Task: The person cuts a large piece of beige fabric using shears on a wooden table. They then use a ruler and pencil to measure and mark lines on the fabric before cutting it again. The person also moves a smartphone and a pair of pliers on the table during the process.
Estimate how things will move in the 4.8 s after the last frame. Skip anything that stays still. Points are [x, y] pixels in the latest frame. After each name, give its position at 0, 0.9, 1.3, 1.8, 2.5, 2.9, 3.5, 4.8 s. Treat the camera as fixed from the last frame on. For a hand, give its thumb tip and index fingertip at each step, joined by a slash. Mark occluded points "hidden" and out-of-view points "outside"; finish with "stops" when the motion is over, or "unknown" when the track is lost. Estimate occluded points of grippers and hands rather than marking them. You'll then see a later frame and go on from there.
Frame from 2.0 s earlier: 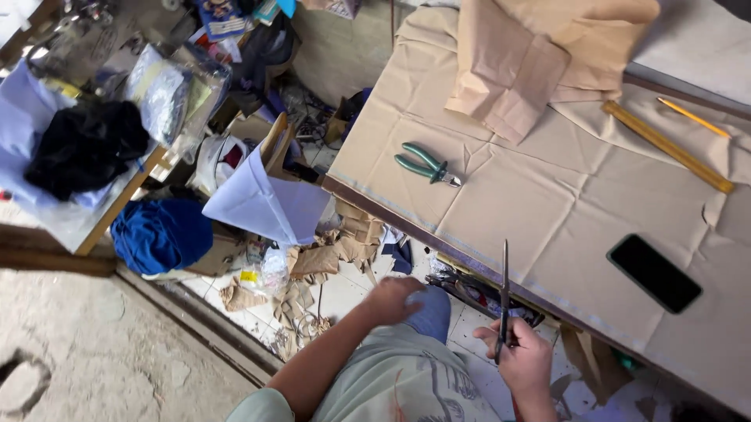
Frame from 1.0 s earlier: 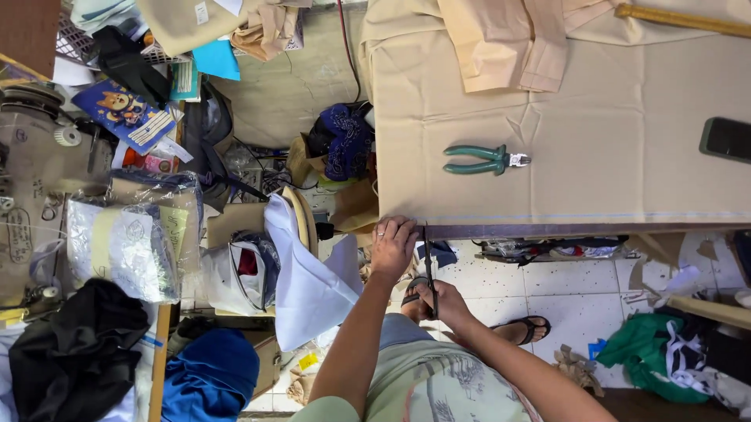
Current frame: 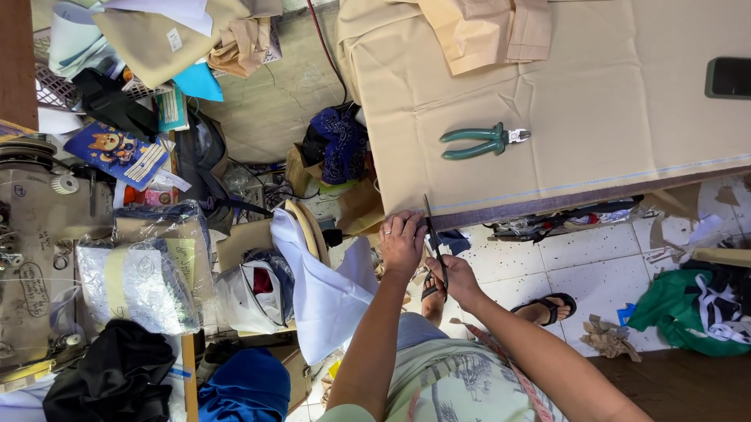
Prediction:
black tailor's shears: [435, 246] [430, 217] [429, 210] [426, 195] [420, 169] [418, 162] [417, 152] outside
large beige fabric: [561, 105] [561, 105] [561, 105] [561, 105] [561, 105] [561, 105] [561, 105] [582, 71]
brown paper pattern: [490, 28] [490, 28] [490, 28] [490, 28] [490, 28] [490, 28] [490, 28] outside
left hand: [426, 227]/[421, 214] [424, 228]/[421, 216] [423, 228]/[421, 217] [424, 228]/[421, 216] [425, 227]/[421, 217] [424, 227]/[420, 216] [424, 225]/[422, 212] outside
right hand: [425, 258]/[433, 275] [420, 225]/[428, 249] [417, 220]/[427, 242] [414, 202]/[422, 226] [407, 172]/[417, 198] [405, 165]/[419, 189] [401, 157]/[421, 180] [740, 326]/[738, 326]

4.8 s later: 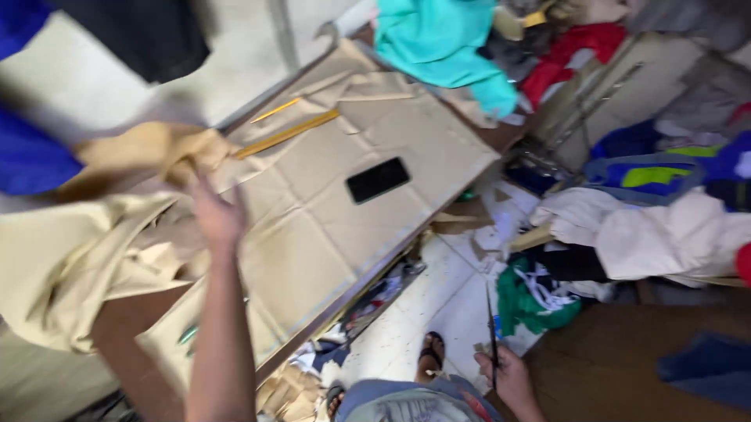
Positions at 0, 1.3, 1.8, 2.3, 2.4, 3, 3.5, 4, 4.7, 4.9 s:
black tailor's shears: [493, 340] [521, 151] [488, 114] [507, 110] [506, 110] [491, 122] [491, 124] [488, 132] [483, 143] [480, 148]
large beige fabric: [287, 217] [303, 189] [366, 150] stops
brown paper pattern: [153, 166] [185, 166] [185, 166] hidden hidden hidden hidden hidden hidden hidden
left hand: [234, 182]/[199, 166] [418, 73]/[399, 68] [483, 174]/[473, 166] [491, 168]/[479, 160] stops
right hand: [476, 356]/[478, 355] [525, 173]/[552, 158] [496, 123]/[510, 114] [521, 115]/[523, 92] [520, 115]/[524, 98] [505, 120]/[511, 111] [512, 122]/[513, 107] [508, 133]/[510, 117] [502, 143]/[506, 129] [497, 149]/[502, 135]

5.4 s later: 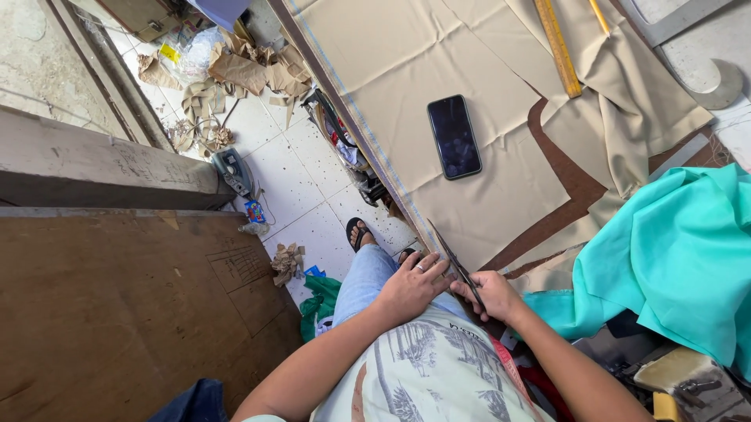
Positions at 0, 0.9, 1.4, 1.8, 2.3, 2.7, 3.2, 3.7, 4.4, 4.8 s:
black tailor's shears: [459, 267] [444, 248] [440, 238] [436, 232] [430, 225] [433, 222] [422, 207] [416, 193] [404, 176] [399, 160]
left hand: [436, 287]/[450, 279] [420, 288]/[444, 285] [420, 282]/[440, 283] [419, 280]/[439, 283] [421, 279]/[438, 283] [419, 280]/[437, 282] [419, 277]/[437, 282] [417, 273]/[440, 282] [418, 274]/[444, 279] [407, 263]/[444, 274]
right hand: [448, 285]/[467, 301] [434, 261]/[450, 281] [429, 253]/[445, 274] [424, 241]/[439, 265] [420, 241]/[435, 261] [422, 239]/[437, 257] [415, 220]/[427, 243] [408, 203]/[421, 229] [395, 190]/[406, 210] [390, 172]/[403, 195]

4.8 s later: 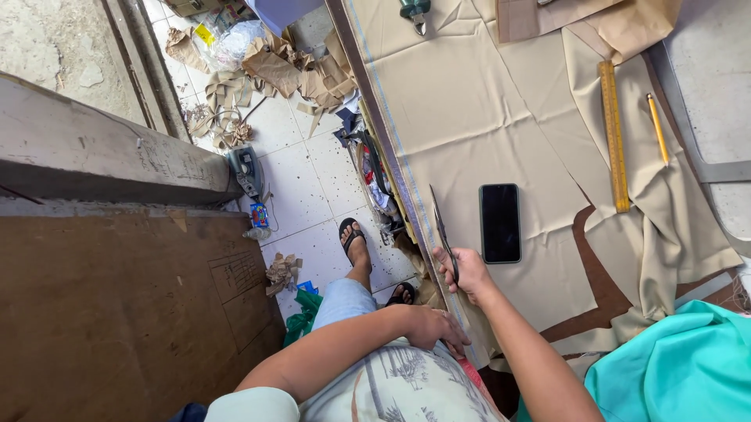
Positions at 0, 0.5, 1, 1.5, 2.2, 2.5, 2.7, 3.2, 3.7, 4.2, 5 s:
black tailor's shears: [444, 236] [439, 219] [438, 207] [437, 195] [433, 177] [426, 160] [426, 159] [420, 143] [413, 126] [405, 102] [395, 81]
left hand: [430, 337]/[464, 355] [440, 346]/[467, 355] [414, 230]/[421, 201] [406, 229]/[422, 206] [409, 219]/[423, 207] [407, 218]/[421, 208] [404, 216]/[418, 208] [398, 202]/[418, 199] [396, 197]/[416, 200] [396, 189]/[407, 199] [380, 74]/[364, 39]
right hand: [434, 247]/[440, 269] [428, 231]/[434, 251] [430, 215]/[437, 243] [431, 203]/[438, 229] [424, 190]/[435, 211] [416, 166]/[426, 193] [413, 172]/[426, 193] [412, 158]/[413, 166] [406, 140]/[408, 150] [397, 110]/[410, 134] [382, 90]/[395, 115]

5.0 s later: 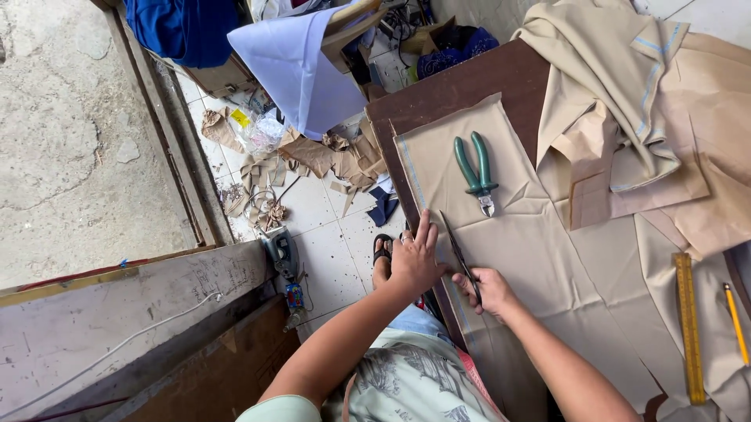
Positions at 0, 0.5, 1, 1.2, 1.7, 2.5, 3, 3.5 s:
black tailor's shears: [460, 258] [453, 242] [448, 228] [446, 219] [442, 209] [432, 183] [424, 173] [418, 176]
left hand: [451, 269]/[432, 227] [448, 267]/[432, 225] [445, 262]/[429, 221] [424, 218]/[412, 184] [423, 200]/[406, 148] [420, 198]/[403, 140] [421, 192]/[403, 140] [409, 184]/[393, 136]
right hand: [448, 272]/[460, 291] [443, 258]/[454, 276] [436, 239]/[449, 257] [437, 231]/[449, 252] [431, 220]/[443, 240] [419, 198]/[432, 215] [412, 189]/[425, 205] [402, 202]/[420, 218]

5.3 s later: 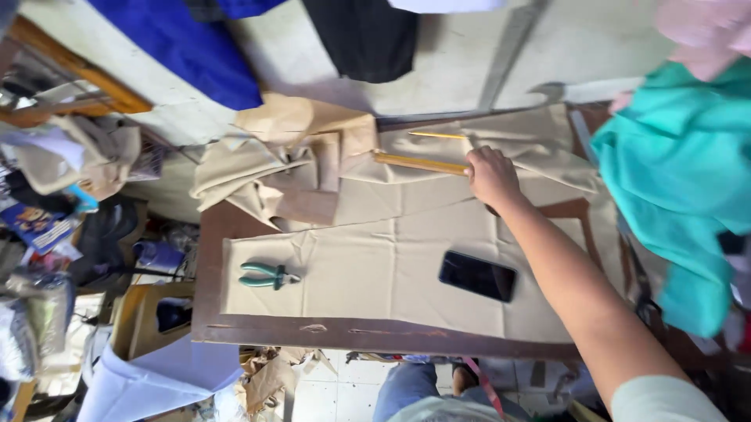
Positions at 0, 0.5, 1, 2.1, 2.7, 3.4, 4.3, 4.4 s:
wooden ruler: [425, 164] [424, 168] [433, 159] [547, 319] [572, 329] stops
yellow pencil: [438, 135] [438, 135] [437, 159] outside outside outside [548, 386] [549, 385]
right hand: [470, 170]/[472, 163] [457, 144]/[455, 136] [453, 172]/[460, 169] outside outside outside [543, 400]/[551, 394] [544, 399]/[552, 392]

